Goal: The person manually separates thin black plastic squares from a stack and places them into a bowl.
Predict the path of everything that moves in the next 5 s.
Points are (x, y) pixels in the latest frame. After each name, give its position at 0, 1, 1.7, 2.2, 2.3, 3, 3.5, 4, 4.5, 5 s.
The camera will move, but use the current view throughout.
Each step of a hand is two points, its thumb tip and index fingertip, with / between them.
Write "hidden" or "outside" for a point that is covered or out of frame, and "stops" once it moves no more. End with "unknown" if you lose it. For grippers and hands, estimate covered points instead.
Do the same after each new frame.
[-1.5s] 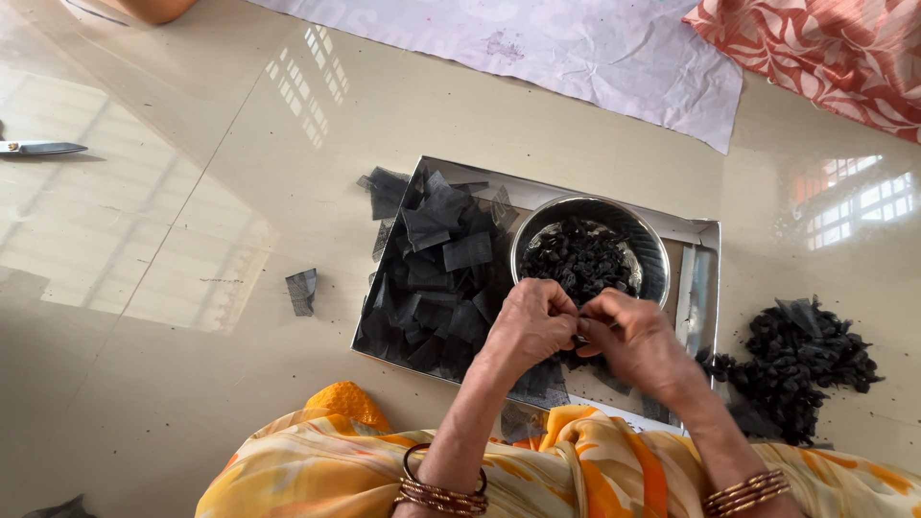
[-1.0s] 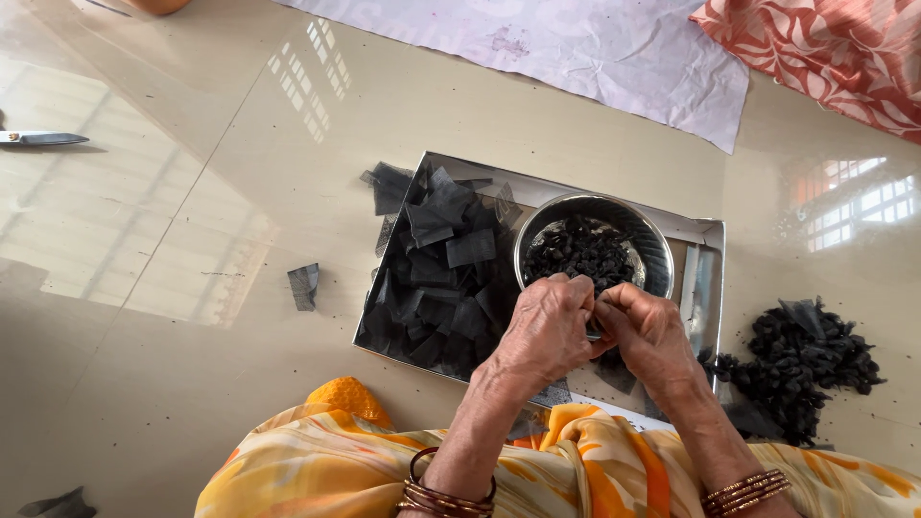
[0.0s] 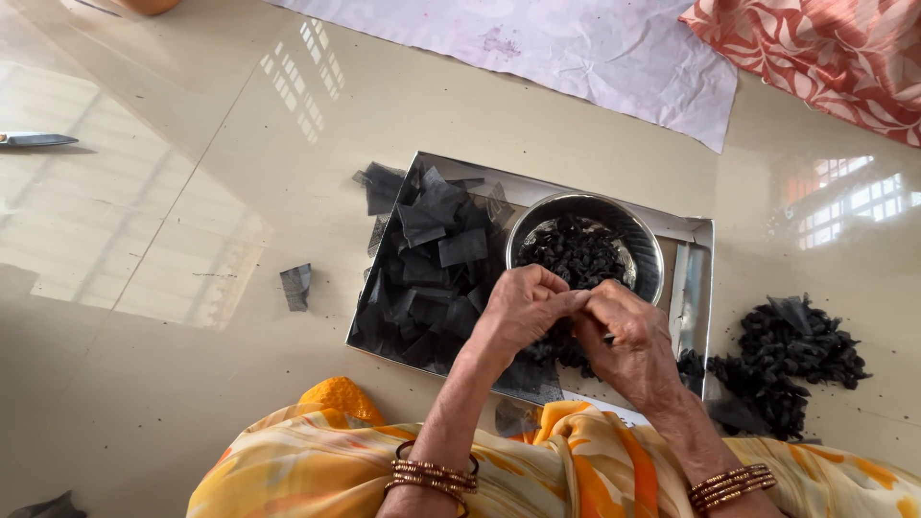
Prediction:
string of small black folded pieces: (573, 319) (580, 320) (614, 310) (575, 322) (572, 318) (576, 325) (585, 309) (583, 311) (565, 310) (569, 322)
left hand: (580, 296)/(564, 296) (578, 321)/(566, 321) (561, 318)/(557, 289) (583, 302)/(573, 299) (581, 298)/(571, 297) (586, 309)/(567, 300) (578, 311)/(578, 304) (577, 317)/(572, 313) (552, 293)/(551, 292) (580, 299)/(566, 295)
right hand: (577, 312)/(575, 306) (583, 317)/(584, 320) (615, 310)/(600, 314) (586, 305)/(581, 299) (585, 304)/(577, 303) (579, 328)/(571, 323) (593, 306)/(585, 315) (588, 310)/(595, 312) (598, 295)/(604, 270) (574, 320)/(565, 308)

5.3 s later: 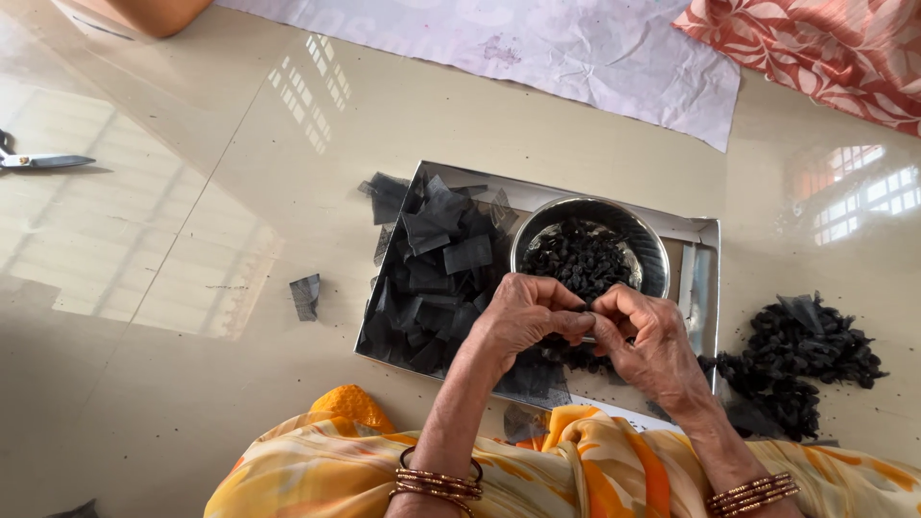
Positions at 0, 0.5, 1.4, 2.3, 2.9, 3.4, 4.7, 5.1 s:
left hand: (587, 318)/(580, 308) (569, 314)/(564, 306) (589, 307)/(565, 306) (582, 324)/(574, 315) (569, 303)/(563, 310) (599, 318)/(586, 305) (577, 302)/(573, 308) (600, 325)/(588, 300)
right hand: (591, 318)/(594, 319) (593, 314)/(602, 318) (587, 328)/(584, 326) (595, 311)/(604, 319) (578, 319)/(583, 303) (598, 314)/(591, 317) (574, 326)/(572, 320) (601, 310)/(599, 312)

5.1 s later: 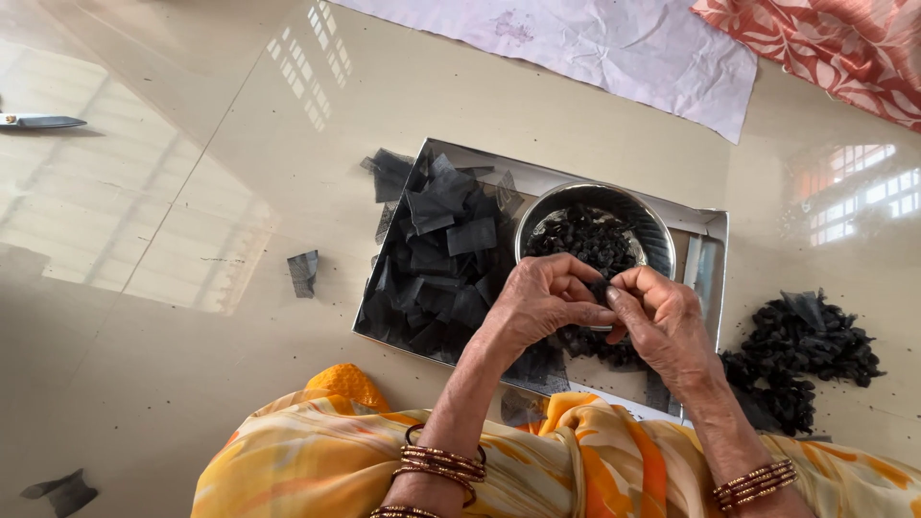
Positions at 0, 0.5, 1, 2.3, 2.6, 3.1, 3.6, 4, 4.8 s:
string of small black folded pieces: (600, 299) (593, 314) (597, 305) (605, 296) (590, 309) (586, 315) (622, 308) (590, 305) (613, 300)
left hand: (607, 311)/(595, 285) (607, 292)/(585, 307) (597, 301)/(588, 303) (609, 305)/(597, 286) (594, 311)/(589, 305) (578, 308)/(578, 307) (559, 302)/(550, 280) (586, 291)/(583, 297) (616, 312)/(609, 295)
right hand: (608, 296)/(605, 298) (602, 296)/(597, 303) (603, 295)/(600, 302) (619, 292)/(613, 287) (601, 298)/(593, 290) (589, 316)/(594, 313) (610, 313)/(605, 320) (581, 320)/(590, 292) (630, 292)/(630, 283)

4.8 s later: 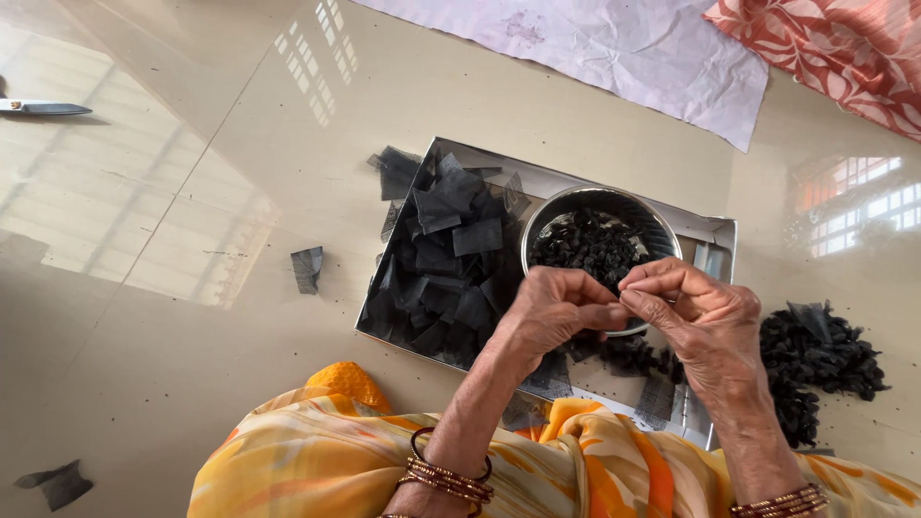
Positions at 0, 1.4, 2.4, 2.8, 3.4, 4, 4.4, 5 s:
string of small black folded pieces: (616, 305) (609, 328) (570, 307) (582, 308) (583, 309) (575, 311) (583, 311) (558, 291)
left hand: (618, 317)/(611, 301) (609, 348)/(599, 289) (592, 336)/(580, 322) (586, 308)/(590, 303) (588, 314)/(582, 317) (577, 320)/(569, 307) (575, 315)/(571, 301) (579, 294)/(569, 290)
right hand: (633, 297)/(633, 289) (613, 313)/(617, 302) (598, 328)/(595, 307) (592, 314)/(589, 297) (597, 319)/(597, 316) (585, 312)/(583, 322) (592, 312)/(589, 315) (607, 293)/(617, 257)

